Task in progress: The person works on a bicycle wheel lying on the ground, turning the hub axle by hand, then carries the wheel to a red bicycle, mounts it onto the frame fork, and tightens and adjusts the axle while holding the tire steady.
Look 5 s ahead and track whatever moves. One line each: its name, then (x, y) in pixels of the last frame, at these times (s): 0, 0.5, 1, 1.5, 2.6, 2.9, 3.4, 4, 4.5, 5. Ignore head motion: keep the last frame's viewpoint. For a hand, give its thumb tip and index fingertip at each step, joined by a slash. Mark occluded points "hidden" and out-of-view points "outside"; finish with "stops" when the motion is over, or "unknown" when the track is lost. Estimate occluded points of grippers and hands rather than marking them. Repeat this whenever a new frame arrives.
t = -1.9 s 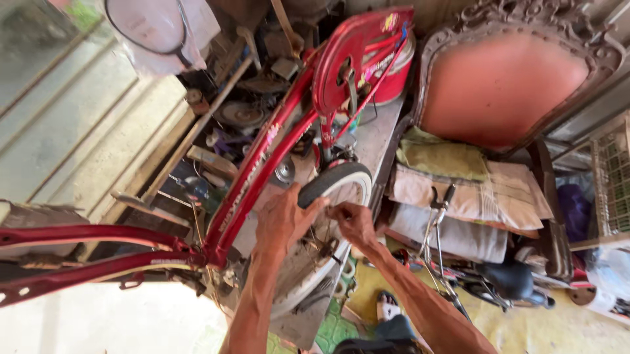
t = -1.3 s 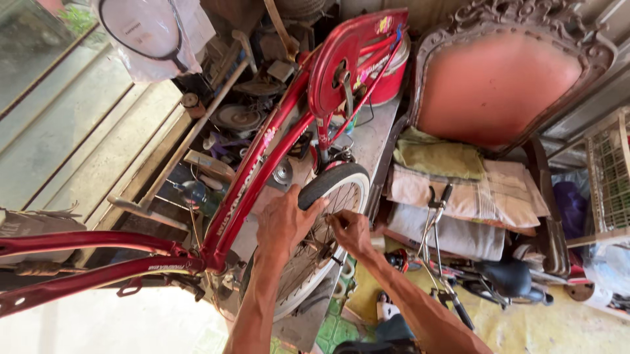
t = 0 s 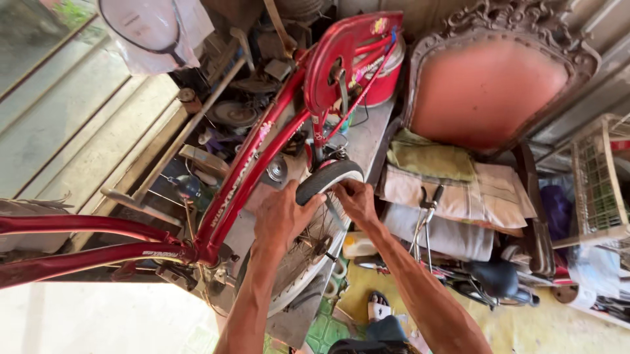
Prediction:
flat metal scraper blade: (345, 192) (335, 221) (348, 196) (346, 204) (339, 227) (341, 230) (347, 233) (347, 225) stops
left hand: (322, 198)/(297, 192) (326, 198)/(298, 192) (328, 201)/(301, 194) (330, 197)/(304, 191) (337, 200)/(312, 189) (335, 199)/(308, 189) (336, 194)/(310, 184) (339, 189)/(312, 181) (342, 191)/(318, 173) (349, 190)/(322, 185)
right hand: (331, 193)/(330, 198) (328, 202)/(327, 206) (337, 195)/(338, 199) (331, 198)/(336, 203) (328, 233)/(337, 231) (330, 231)/(333, 226) (343, 229)/(340, 225) (334, 226)/(342, 225) (336, 226)/(346, 227) (338, 222)/(347, 219)

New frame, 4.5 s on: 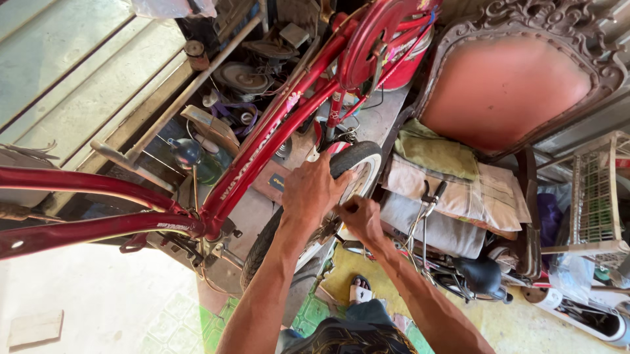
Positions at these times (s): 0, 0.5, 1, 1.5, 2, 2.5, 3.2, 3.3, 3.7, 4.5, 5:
flat metal scraper blade: (348, 209) (348, 210) (348, 211) (349, 211) (349, 208) (350, 249) (332, 216) (326, 218) (326, 214) (354, 224) (335, 237)
left hand: (353, 175)/(329, 154) (360, 176)/(331, 166) (357, 175)/(330, 165) (355, 175)/(328, 159) (351, 175)/(328, 152) (328, 174)/(300, 164) (331, 173)/(298, 164) (331, 174)/(299, 168) (338, 172)/(306, 163) (344, 171)/(314, 158) (348, 174)/(321, 159)
right hand: (335, 209)/(345, 211) (338, 206)/(347, 203) (337, 209)/(347, 207) (339, 206)/(347, 200) (341, 205)/(347, 209) (351, 210)/(349, 213) (327, 213)/(321, 208) (325, 216)/(317, 209) (327, 217)/(317, 206) (347, 222)/(346, 210) (336, 242)/(324, 226)

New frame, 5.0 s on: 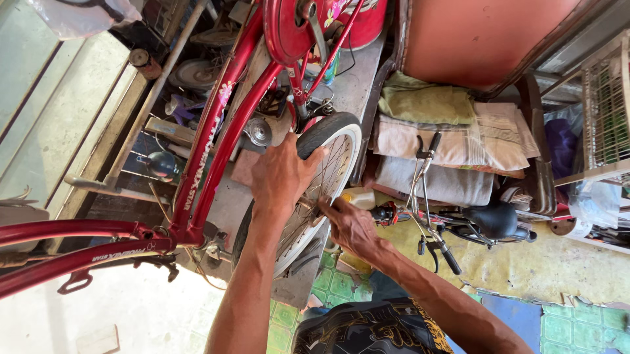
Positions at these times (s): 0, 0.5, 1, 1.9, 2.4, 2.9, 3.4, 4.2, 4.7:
flat metal scraper blade: (333, 213) (343, 191) (338, 187) (337, 180) (332, 174) (329, 177) (338, 178) (338, 172) (339, 169)
right hand: (335, 218)/(320, 205) (339, 192)/(333, 181) (332, 185)/(323, 176) (333, 174)/(339, 159) (324, 172)/(324, 164) (321, 173)/(317, 172) (328, 175)/(332, 175) (327, 168)/(331, 169) (327, 169)/(329, 172)

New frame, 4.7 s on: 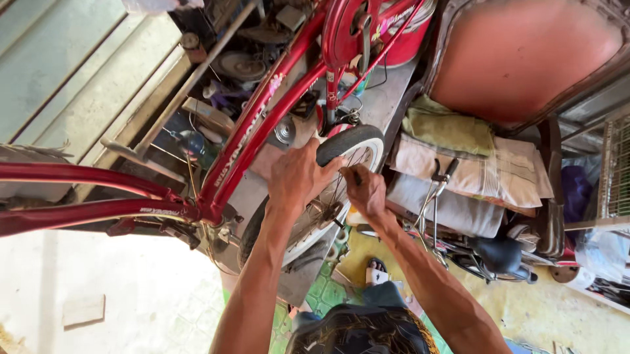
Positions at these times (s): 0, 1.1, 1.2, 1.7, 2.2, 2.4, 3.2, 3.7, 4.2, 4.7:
flat metal scraper blade: (354, 178) (356, 176) (347, 190) (353, 195) (341, 230) (316, 246) (280, 240) (303, 257) (281, 247) (296, 233)
left hand: (342, 160)/(315, 151) (344, 161)/(320, 147) (342, 162)/(318, 149) (338, 157)/(312, 144) (340, 146)/(311, 135) (340, 142)/(310, 135) (340, 143)/(306, 131) (342, 149)/(311, 143) (342, 149)/(311, 143) (349, 152)/(318, 143)
right hand: (343, 176)/(344, 179) (347, 177)/(346, 179) (345, 178)/(345, 180) (347, 186)/(348, 192) (338, 232)/(339, 235) (315, 247)/(316, 251) (278, 238)/(281, 247) (302, 253)/(307, 263) (268, 241)/(269, 251) (288, 226)/(289, 237)

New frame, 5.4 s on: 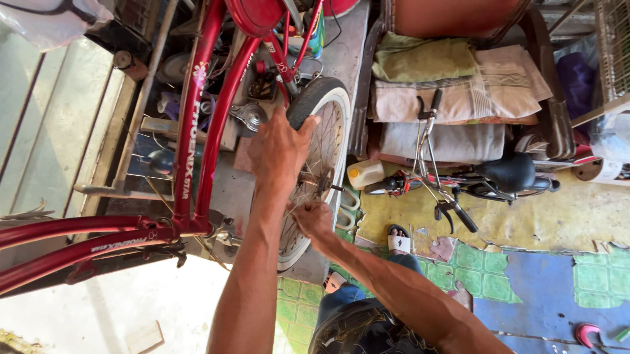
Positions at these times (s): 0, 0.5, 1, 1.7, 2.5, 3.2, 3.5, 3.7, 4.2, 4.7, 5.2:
flat metal scraper blade: (300, 210) hidden hidden (301, 269) (288, 230) hidden hidden hidden hidden (317, 224) (306, 244)
left hand: (317, 119)/(286, 115) (313, 118)/(282, 119) (314, 119)/(284, 120) (314, 122)/(284, 120) (313, 119)/(282, 118) (312, 120)/(283, 120) (315, 119)/(285, 119) (314, 120)/(284, 114) (313, 123)/(284, 120) (329, 124)/(296, 119) (327, 122)/(297, 118)
right hand: (287, 209)/(293, 225) (275, 221)/(286, 239) (277, 220)/(284, 236) (275, 224)/(282, 239) (279, 216)/(285, 231) (281, 223)/(282, 235) (271, 221)/(281, 235) (275, 220)/(281, 240) (275, 222)/(275, 235) (308, 215)/(310, 211) (299, 244)/(301, 231)

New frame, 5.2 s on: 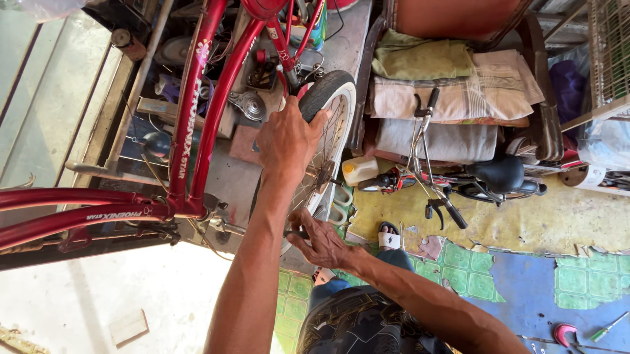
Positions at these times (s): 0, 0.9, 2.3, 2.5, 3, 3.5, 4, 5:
flat metal scraper blade: (299, 234) (308, 253) (303, 232) (313, 228) (332, 195) (344, 180) (317, 185) (358, 178)
left hand: (326, 113)/(296, 107) (319, 106)/(288, 97) (313, 103)/(282, 98) (312, 103)/(281, 99) (323, 108)/(291, 102) (327, 127)/(298, 117) (339, 132)/(308, 122) (333, 125)/(307, 117)
right hand: (292, 234)/(294, 221) (313, 259)/(310, 242) (303, 237)/(307, 237) (308, 231)/(313, 233) (329, 199)/(327, 195) (340, 179)/(339, 175) (309, 179)/(304, 172) (354, 164)/(352, 160)

